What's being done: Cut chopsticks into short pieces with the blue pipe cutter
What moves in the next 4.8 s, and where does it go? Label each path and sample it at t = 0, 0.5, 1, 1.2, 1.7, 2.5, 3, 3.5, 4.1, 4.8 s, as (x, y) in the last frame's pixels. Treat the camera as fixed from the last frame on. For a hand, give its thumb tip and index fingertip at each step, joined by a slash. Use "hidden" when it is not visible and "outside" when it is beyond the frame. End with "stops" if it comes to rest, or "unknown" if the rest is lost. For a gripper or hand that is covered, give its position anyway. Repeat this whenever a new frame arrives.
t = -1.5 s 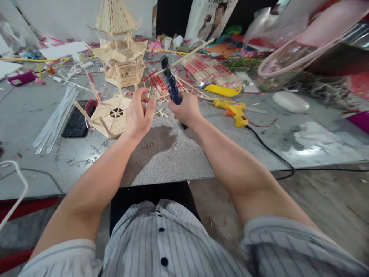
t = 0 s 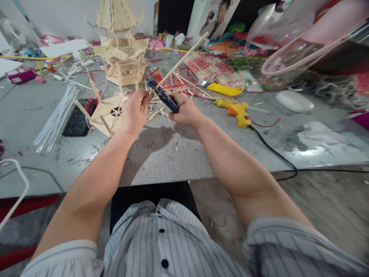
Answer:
blue pipe cutter: (163, 95) (163, 96) (164, 97) (163, 97) (162, 95) (163, 99) (181, 127) (180, 127) (177, 126) (192, 117)
wooden chopstick: (180, 62) (179, 62) (184, 70) (178, 63) (179, 58) (164, 68) (173, 105) (170, 107) hidden hidden
left hand: (151, 94)/(150, 101) (151, 95)/(154, 99) (151, 93)/(153, 102) (149, 91)/(151, 102) (151, 93)/(151, 108) (151, 95)/(151, 110) (159, 118)/(156, 123) (157, 121)/(154, 123) (157, 120)/(154, 123) (151, 117)/(150, 117)
right hand: (171, 115)/(163, 100) (171, 116)/(164, 99) (172, 117)/(162, 100) (172, 117)/(162, 101) (171, 114)/(165, 97) (171, 116)/(169, 111) (176, 137)/(182, 136) (175, 136)/(180, 136) (174, 134)/(179, 136) (186, 118)/(182, 127)

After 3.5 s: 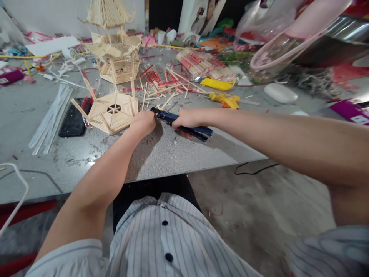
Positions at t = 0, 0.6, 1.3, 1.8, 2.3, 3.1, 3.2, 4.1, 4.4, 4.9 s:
blue pipe cutter: (178, 122) (175, 121) (189, 112) (193, 99) (168, 81) (155, 101) (159, 98) (171, 85) (171, 69) (169, 70)
left hand: (155, 117)/(152, 120) (155, 117)/(151, 120) (148, 114)/(148, 113) (172, 128)/(167, 131) (159, 119)/(157, 118) (167, 127)/(162, 126) (166, 126)/(160, 127) (165, 124)/(162, 124) (165, 124)/(162, 124) (166, 127)/(164, 124)
right hand: (173, 130)/(178, 131) (172, 129)/(178, 130) (183, 113)/(179, 122) (190, 106)/(184, 109) (170, 100)/(168, 95) (161, 108)/(158, 104) (166, 106)/(161, 101) (175, 100)/(174, 93) (170, 86)/(172, 84) (172, 87)/(172, 86)

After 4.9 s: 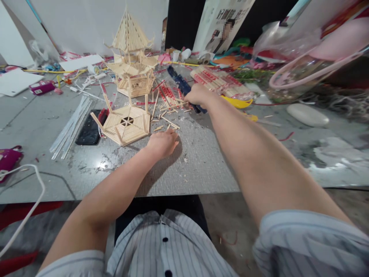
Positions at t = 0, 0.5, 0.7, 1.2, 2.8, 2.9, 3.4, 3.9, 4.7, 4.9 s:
blue pipe cutter: (184, 87) (175, 98) (177, 96) (188, 101) (205, 96) (210, 94) (201, 100) (198, 103) (205, 98) (208, 95)
wooden chopstick: hidden hidden hidden hidden (189, 114) (192, 110) (200, 99) (199, 100) (201, 99) (198, 101)
left hand: (177, 143)/(175, 139) (177, 142)/(174, 135) (176, 140)/(175, 136) (170, 120)/(171, 130) (180, 132)/(175, 138) (177, 129)/(172, 133) (164, 130)/(164, 129) (158, 133)/(159, 133) (157, 135)/(158, 136) (158, 136)/(157, 137)
right hand: (186, 103)/(186, 102) (182, 111)/(179, 108) (182, 110)/(181, 107) (190, 119)/(186, 114) (188, 113)/(188, 112) (190, 111)/(192, 109) (193, 111)/(193, 108) (192, 113)/(193, 107) (194, 111)/(198, 98) (192, 110)/(196, 98)

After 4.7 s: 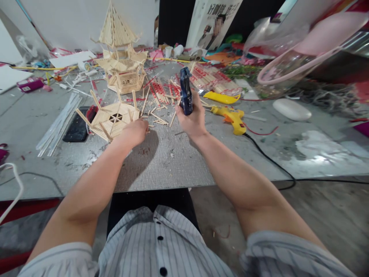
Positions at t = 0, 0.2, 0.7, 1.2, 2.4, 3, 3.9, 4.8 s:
blue pipe cutter: (186, 94) (190, 91) (189, 93) (190, 93) (181, 92) (175, 112) (173, 112) (170, 114)
wooden chopstick: (183, 95) (181, 97) (175, 104) (175, 101) (155, 76) (161, 75) (175, 73) (175, 79)
left hand: (144, 132)/(145, 133) (145, 133)/(145, 134) (162, 125)/(165, 124) (168, 127)/(165, 128) (148, 112)/(152, 114) (152, 112)/(156, 116) (153, 112)/(157, 115) (153, 115)/(154, 120)
right hand: (177, 107)/(180, 94) (175, 106)/(179, 94) (170, 109)/(174, 97) (169, 109)/(172, 100) (176, 111)/(178, 97) (181, 126)/(172, 113) (180, 125)/(169, 108) (177, 125)/(169, 112)

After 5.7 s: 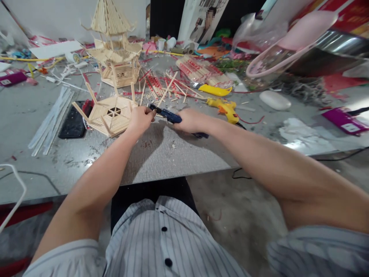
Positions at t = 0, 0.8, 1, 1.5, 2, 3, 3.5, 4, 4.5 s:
blue pipe cutter: (173, 118) (177, 128) (177, 129) (177, 132) (177, 134) (180, 132) (179, 128) (165, 101) (166, 104)
wooden chopstick: (167, 91) (170, 104) (171, 104) (174, 106) (172, 107) (176, 103) (173, 104) (182, 64) (193, 64)
left hand: (156, 111)/(153, 120) (157, 120)/(153, 128) (156, 123)/(153, 129) (153, 122)/(152, 126) (153, 121)/(152, 123) (155, 120)/(154, 123) (151, 118)/(152, 117) (150, 102)/(148, 97) (152, 101)/(153, 102)
right hand: (174, 128)/(177, 129) (176, 136)/(181, 140) (175, 137)/(180, 141) (160, 126)/(177, 141) (162, 119)/(175, 139) (166, 140)/(175, 140) (176, 137)/(180, 136) (169, 117)/(167, 106) (170, 119)/(169, 105)

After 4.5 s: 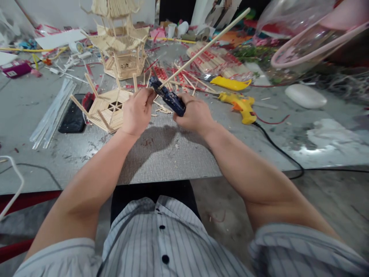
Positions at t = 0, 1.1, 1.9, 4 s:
wooden chopstick: (203, 49) (201, 56) (211, 54) (198, 50)
left hand: (153, 94)/(154, 96) (154, 95)/(154, 104) (161, 95)/(161, 104) (158, 95)/(158, 109)

